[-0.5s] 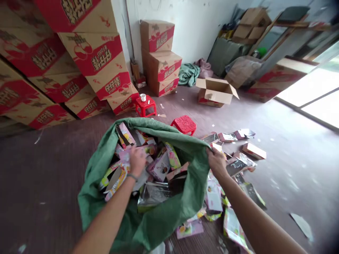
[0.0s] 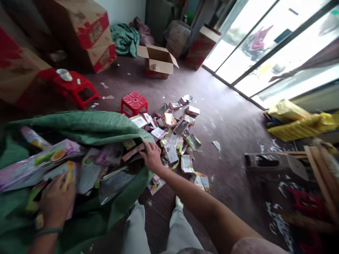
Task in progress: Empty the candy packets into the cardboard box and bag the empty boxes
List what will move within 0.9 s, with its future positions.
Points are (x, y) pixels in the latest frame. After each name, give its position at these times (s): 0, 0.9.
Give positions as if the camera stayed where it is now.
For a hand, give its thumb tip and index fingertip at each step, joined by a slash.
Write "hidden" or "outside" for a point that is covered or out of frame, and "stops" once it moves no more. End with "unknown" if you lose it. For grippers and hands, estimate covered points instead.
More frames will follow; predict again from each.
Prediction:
green woven sack: (74, 180) (133, 164)
left hand: (77, 178)/(72, 174) (164, 176)/(159, 168)
right hand: (143, 153)/(144, 144) (178, 154)/(180, 153)

